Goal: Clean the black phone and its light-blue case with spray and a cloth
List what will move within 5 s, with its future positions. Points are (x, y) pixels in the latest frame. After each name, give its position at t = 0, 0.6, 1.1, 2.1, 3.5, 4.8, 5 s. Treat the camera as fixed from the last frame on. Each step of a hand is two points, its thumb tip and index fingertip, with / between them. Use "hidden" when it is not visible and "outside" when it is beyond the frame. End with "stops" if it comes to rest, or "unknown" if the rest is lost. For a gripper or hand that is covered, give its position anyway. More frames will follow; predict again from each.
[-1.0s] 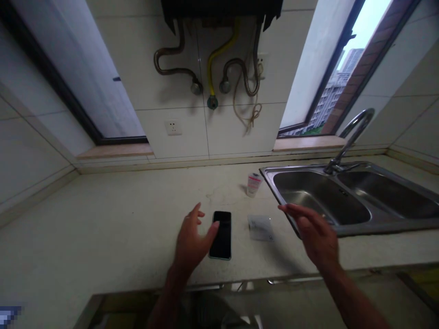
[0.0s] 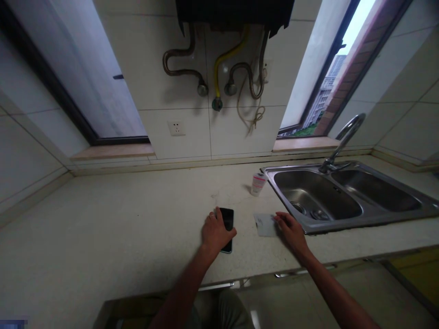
black phone: (226, 227) (226, 227) (219, 221) hidden (215, 212) (210, 209) (209, 213)
light-blue phone case: (226, 228) (226, 228) (219, 224) hidden (215, 213) (211, 210) (209, 214)
left hand: (232, 228)/(218, 209) (232, 228)/(219, 206) (225, 217)/(212, 203) unknown
right hand: (276, 217)/(275, 215) (276, 217)/(275, 215) (276, 216)/(277, 215) (228, 214)/(218, 206) (248, 193)/(245, 197) (248, 196)/(248, 197) (254, 202)/(253, 201)

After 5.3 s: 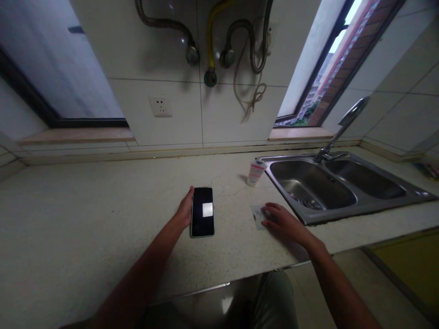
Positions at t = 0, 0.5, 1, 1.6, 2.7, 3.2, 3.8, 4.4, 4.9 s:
small grey cleaning cloth: (261, 217) (253, 214) (244, 192) (231, 193) (239, 195) (240, 191) (256, 197) (259, 200) (259, 200)
left hand: (195, 186)/(208, 195) (203, 190)/(200, 197) (204, 195)/(199, 199) (202, 196)/(191, 190) (211, 208)/(195, 189) (212, 208)/(195, 190) (210, 211)/(197, 190) (209, 196)/(206, 197) (195, 186)/(208, 193)
right hand: (264, 220)/(261, 209) (259, 214)/(254, 212) (249, 188)/(246, 192) (234, 187)/(231, 188) (237, 193)/(236, 186) (240, 193)/(238, 187) (254, 189)/(254, 190) (221, 212)/(218, 217) (222, 213)/(219, 218)

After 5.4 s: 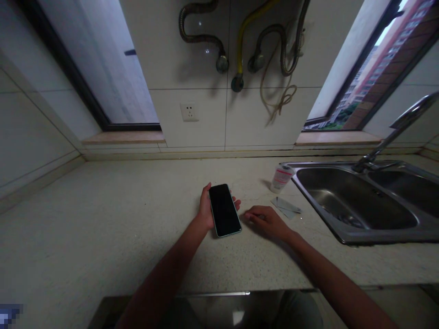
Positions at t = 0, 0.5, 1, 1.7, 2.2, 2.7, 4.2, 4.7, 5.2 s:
black phone: (224, 210) (224, 208) (226, 207) (223, 207) (224, 207) (227, 214) (230, 211) (225, 207) (233, 200)
light-blue phone case: (225, 211) (224, 209) (227, 208) (223, 208) (224, 209) (227, 215) (230, 212) (225, 208) (233, 201)
left hand: (212, 184)/(229, 192) (208, 185)/(226, 190) (208, 184)/(234, 188) (205, 183)/(232, 192) (206, 184)/(234, 193) (209, 187)/(237, 199) (210, 185)/(240, 195) (205, 183)/(230, 192) (230, 189)/(230, 197)
right hand: (247, 215)/(245, 220) (243, 223)/(237, 225) (242, 228)/(238, 223) (252, 204)/(247, 210) stops

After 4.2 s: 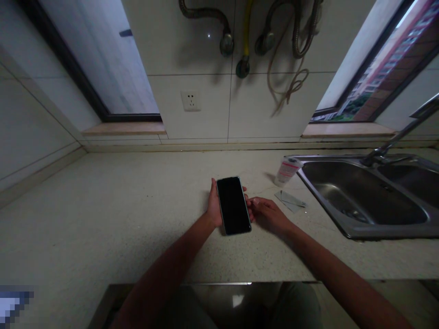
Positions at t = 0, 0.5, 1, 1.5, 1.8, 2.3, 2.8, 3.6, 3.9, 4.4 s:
black phone: (233, 205) (228, 200) (236, 194) (233, 196) (232, 194) (233, 185) (235, 187) (227, 189) (229, 192) (229, 193)
light-blue phone case: (233, 206) (228, 201) (236, 194) (234, 197) (234, 194) (237, 185) (240, 186) (230, 186) stops
left hand: (213, 178)/(244, 189) (207, 175)/(233, 185) (233, 182)/(233, 190) (226, 180)/(233, 189) (223, 179)/(230, 186) (252, 204)/(232, 185) (250, 208)/(235, 189) (243, 210)/(239, 190) (243, 212)/(239, 198) (240, 214)/(242, 201)

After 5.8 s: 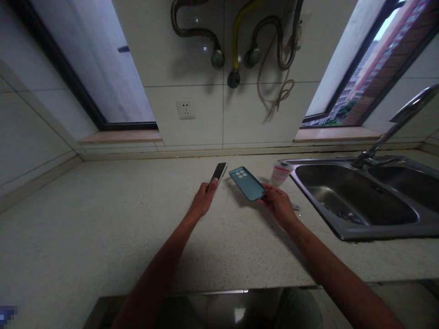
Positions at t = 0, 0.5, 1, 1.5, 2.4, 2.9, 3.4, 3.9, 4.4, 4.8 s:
black phone: (217, 176) (211, 191) (212, 196) (212, 198) (208, 208) stops
light-blue phone case: (247, 184) (247, 188) (244, 192) (241, 203) (237, 209) (246, 211) stops
pink and white spray bottle: (281, 175) (281, 175) (281, 175) (281, 175) (281, 175) (281, 175) (286, 169) (268, 181) (259, 190) (263, 206)
left hand: (215, 180)/(214, 191) (214, 188)/(201, 193) (215, 194)/(201, 196) (212, 194)/(200, 197) (206, 204)/(198, 210) (250, 216)/(244, 211) (264, 213)/(265, 209) (261, 197)/(247, 187) (251, 190)/(237, 183) (249, 191)/(244, 181)
right hand: (264, 190)/(261, 186) (261, 192)/(259, 188) (256, 196)/(257, 192) (249, 210)/(250, 207) (248, 216)/(254, 226) (284, 174)/(281, 181) (277, 173)/(283, 168) (268, 182)/(266, 180) (269, 187)/(264, 173) (264, 218)/(252, 203)

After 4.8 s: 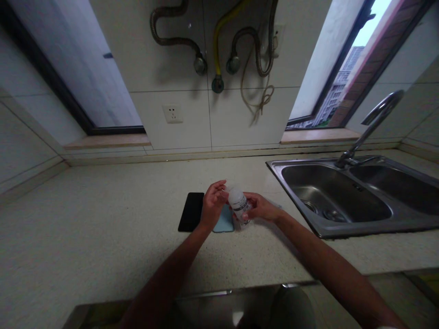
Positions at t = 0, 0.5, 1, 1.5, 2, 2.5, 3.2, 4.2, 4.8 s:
small grey cleaning cloth: (276, 207) (276, 207) (276, 207) (276, 207) (276, 207) (276, 207) (265, 204) (234, 196) (228, 196)
pink and white spray bottle: (239, 207) (248, 203) (239, 190) (240, 192) (242, 189) (272, 165) (278, 162) (267, 179) (250, 190)
left hand: (228, 193)/(226, 183) (233, 198)/(230, 183) (227, 189)/(219, 184) (220, 191)/(222, 185) (213, 185)/(223, 191) (254, 201)/(255, 197) (264, 199)/(262, 199) (228, 189)/(234, 186) (224, 187)/(232, 182)
right hand: (243, 219)/(233, 204) (255, 185)/(233, 214) (253, 189)/(239, 183) (245, 190)/(240, 188) (255, 182)/(250, 184) (284, 166)/(282, 164) (291, 165)/(286, 163) (260, 183)/(266, 173) (247, 196)/(246, 185)

